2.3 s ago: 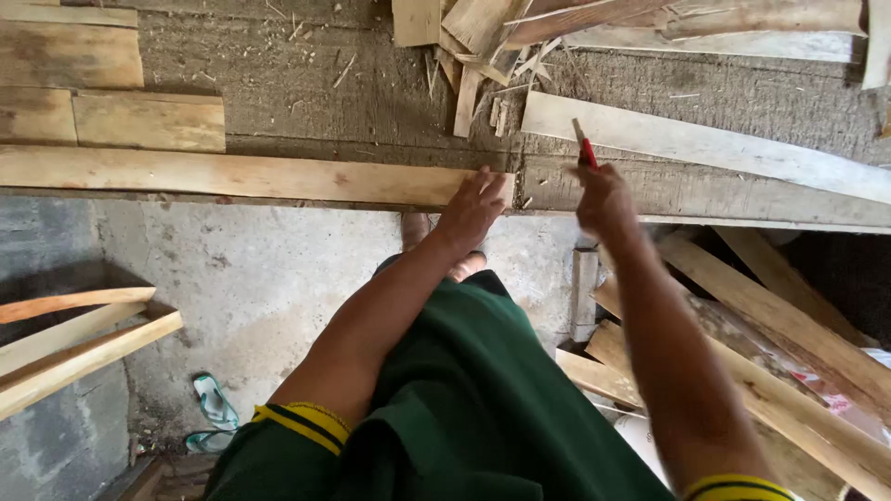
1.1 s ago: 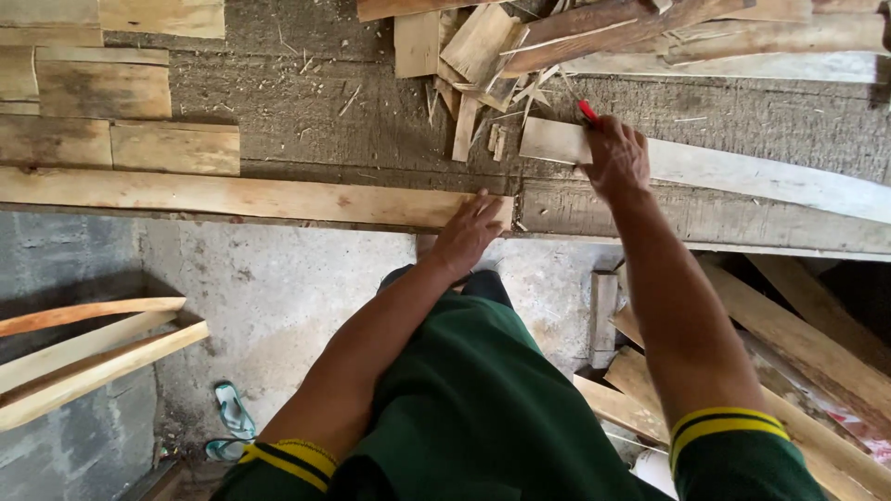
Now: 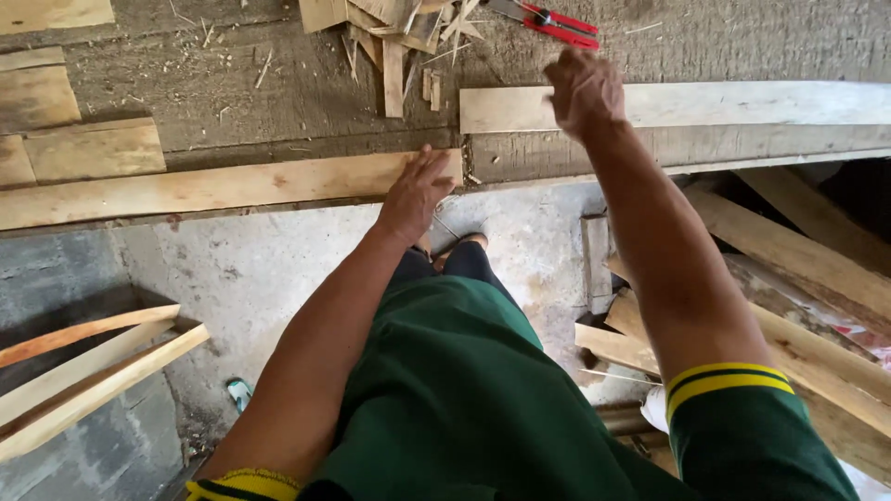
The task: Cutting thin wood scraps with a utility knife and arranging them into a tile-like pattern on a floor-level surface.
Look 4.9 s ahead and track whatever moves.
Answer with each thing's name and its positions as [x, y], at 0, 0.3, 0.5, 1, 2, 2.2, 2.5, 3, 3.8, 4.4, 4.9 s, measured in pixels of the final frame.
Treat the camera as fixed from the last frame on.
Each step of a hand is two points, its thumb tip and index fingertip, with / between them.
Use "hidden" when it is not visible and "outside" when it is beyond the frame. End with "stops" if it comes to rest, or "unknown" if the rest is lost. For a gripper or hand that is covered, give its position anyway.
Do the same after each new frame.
long whitish veneer strip: [682, 103] [686, 102] [693, 96] [700, 88] [703, 105] [707, 108] [712, 126] [673, 129] [667, 135] [661, 140] [655, 103]
right hand: [553, 95]/[551, 76] [543, 134]/[546, 79] [544, 135]/[542, 86] [551, 96]/[539, 98] [554, 126]/[536, 88] [561, 116]/[542, 74] [563, 147]/[553, 96] [554, 169]/[539, 117] [552, 167]/[539, 125] [501, 169]/[488, 132] [514, 97]/[516, 97]

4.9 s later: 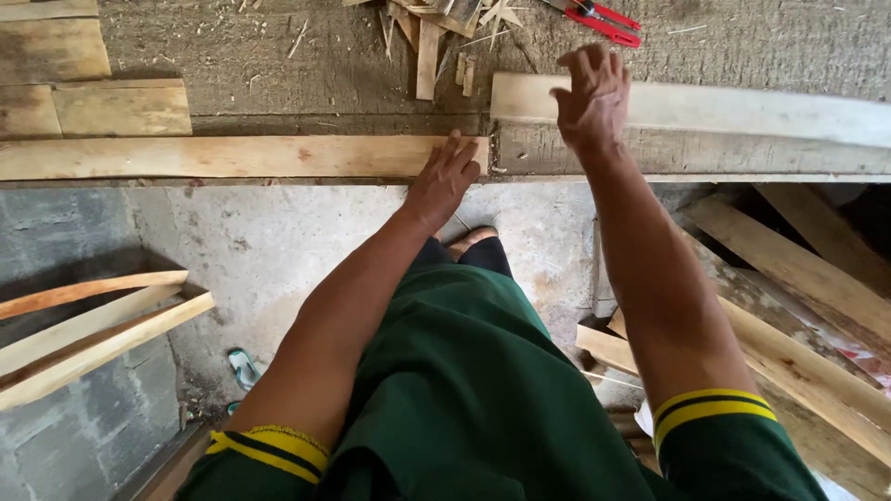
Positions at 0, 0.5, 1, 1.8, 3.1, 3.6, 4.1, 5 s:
long whitish veneer strip: [693, 107] [693, 109] [693, 109] [693, 109] [700, 123] [709, 142] [738, 136] [696, 144]
left hand: [461, 177]/[469, 169] [463, 181]/[472, 173] [462, 177]/[471, 178] [466, 177]/[473, 173] [459, 175]/[478, 153] [461, 175]/[486, 158] stops
right hand: [548, 91]/[550, 92] [508, 149]/[503, 148] [529, 159]/[520, 155] [520, 167]/[500, 161] [552, 153]/[533, 97] [557, 158]/[546, 119] [622, 154]/[648, 112] [598, 146]/[612, 121]

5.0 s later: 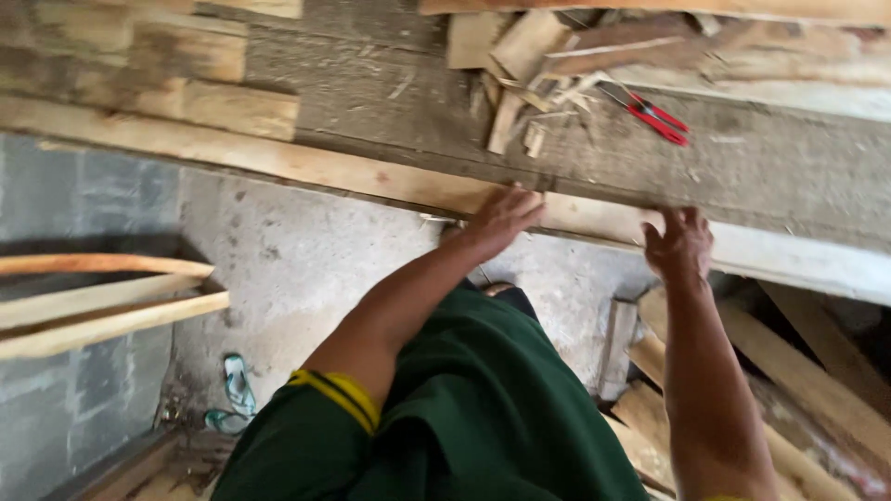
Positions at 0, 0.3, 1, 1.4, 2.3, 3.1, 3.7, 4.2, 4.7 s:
red utility knife: [650, 116] [650, 116] [650, 116] [650, 116] [650, 116] [703, 140] [782, 113] stops
long whitish veneer strip: [721, 246] [712, 251] [806, 276] stops
bunch of thin wood slivers: [508, 111] [508, 111] [524, 122] [537, 123] [555, 99] [560, 116] [556, 114] [567, 122] [570, 107]
pale rectangular veneer piece: [472, 42] [472, 42] [472, 42] [472, 42] [472, 42] [495, 56] [518, 40] stops
left hand: [522, 220]/[543, 209] [527, 242]/[543, 191] [527, 150]/[502, 123] [553, 141]/[523, 123] [569, 106]/[558, 102] [483, 98]/[469, 102] [545, 142]/[541, 145] [594, 130]/[574, 116] [586, 109]/[594, 115]
right hand: [643, 226]/[659, 208] [640, 224]/[653, 209] [562, 241]/[574, 224] [571, 227]/[586, 209] [755, 116]/[771, 93] [726, 175]/[706, 152] [586, 142]/[605, 123] [714, 175]/[713, 170] [716, 162]/[712, 164]

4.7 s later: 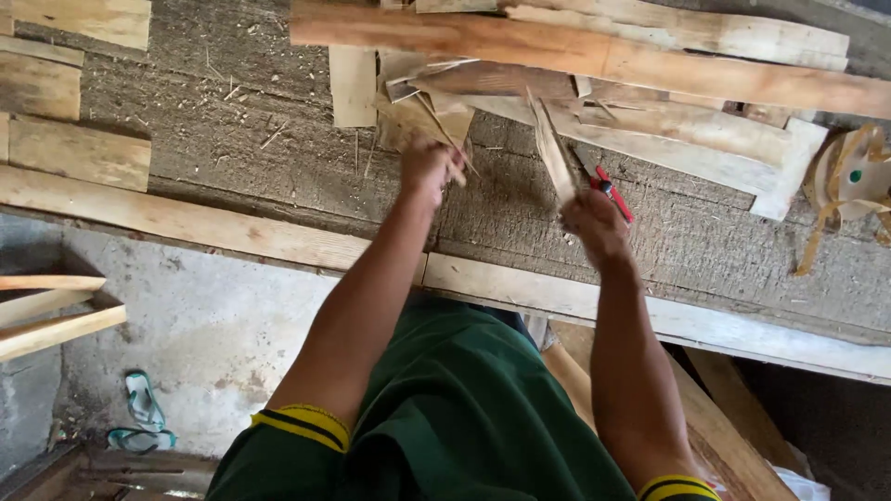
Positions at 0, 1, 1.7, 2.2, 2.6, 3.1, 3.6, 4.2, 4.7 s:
bunch of thin wood slivers: [437, 136] [409, 157] [388, 143] [422, 201] [484, 187] [418, 190] [427, 191] [375, 235] [337, 298]
stained rectangular veneer piece: hidden [436, 125] [436, 125] [446, 133] [455, 142] stops
short narrow pale veneer strip: hidden hidden hidden hidden [502, 139] [566, 152] stops
left hand: [445, 145]/[454, 152] [409, 161]/[419, 165] [413, 144]/[397, 144] [440, 216]/[433, 210] [510, 212]/[503, 209] [424, 180]/[432, 182] [435, 188]/[442, 183] [424, 249]/[426, 244] [344, 294]/[345, 288]
right hand: [567, 206]/[566, 207] [496, 156]/[500, 158] [499, 169]/[499, 172] [471, 171]/[460, 169] [508, 189]/[513, 196] [603, 110]/[607, 105] [556, 117]/[571, 126] [433, 279]/[437, 252] [364, 392]/[350, 353]

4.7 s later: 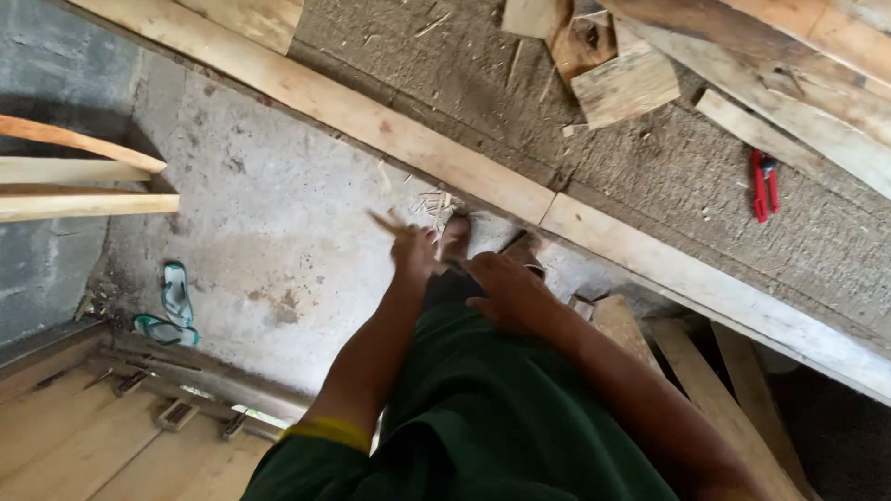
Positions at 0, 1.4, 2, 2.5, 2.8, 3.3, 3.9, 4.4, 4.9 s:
bunch of small veneer offcuts: hidden [577, 54] [600, 122] [613, 167] [613, 142] [619, 137] [612, 140] [625, 148] [623, 153]
stained rectangular veneer piece: [625, 88] [641, 69] [639, 90] stops
left hand: [417, 227]/[416, 223] [594, 44]/[584, 44] [579, 118]/[583, 113] outside [601, 46]/[602, 39] [570, 25]/outside [573, 146]/[565, 157] [522, 146]/[519, 166] [520, 178]/[523, 176]
right hand: [471, 306]/[464, 264] [596, 125]/[603, 89] [616, 105]/[617, 98] [637, 149]/[637, 141] [649, 127]/[633, 122] [637, 142]/[639, 132] [614, 151]/[631, 126] [634, 160]/[646, 151] [656, 167]/[641, 158]

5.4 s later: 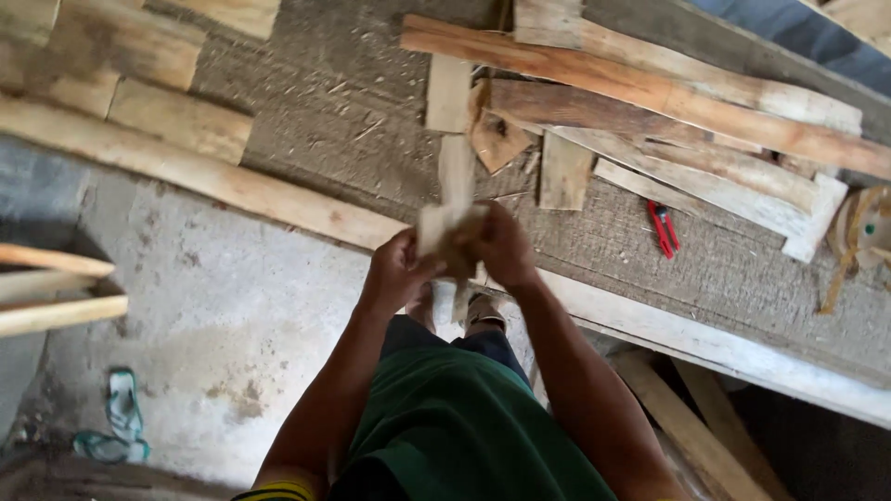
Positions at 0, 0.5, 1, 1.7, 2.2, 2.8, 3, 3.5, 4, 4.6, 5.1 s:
bunch of small veneer offcuts: [451, 230] [324, 315] hidden hidden hidden hidden hidden hidden hidden hidden hidden
veneer piece with a knot hole: [497, 135] [497, 135] [497, 135] [478, 124] [472, 141] [443, 172] [439, 185] [367, 250] [330, 375] [329, 322] hidden
dark brown veneer strip: [588, 110] [588, 110] [588, 110] [588, 110] [588, 110] [588, 110] [588, 110] [570, 129] [545, 105] [549, 113] [549, 113]
left hand: [440, 261]/[436, 232] [349, 309]/[348, 304] [389, 291]/[391, 298] [484, 165]/[461, 102] [462, 153]/[470, 104] [453, 201]/[453, 204] [424, 201]/[431, 197] [350, 254]/[348, 246] [302, 372]/[311, 371] [306, 321]/[305, 321] [385, 306]/[384, 310]
right hand: [464, 232]/[466, 221] [385, 279]/[380, 255] [466, 241]/[467, 228] [498, 252]/[501, 239] [496, 244]/[499, 233] [482, 204]/[468, 200] [454, 216]/[464, 194] [529, 158]/[514, 125] [527, 130]/[529, 104] [523, 205]/[524, 187] [513, 196]/[504, 184]

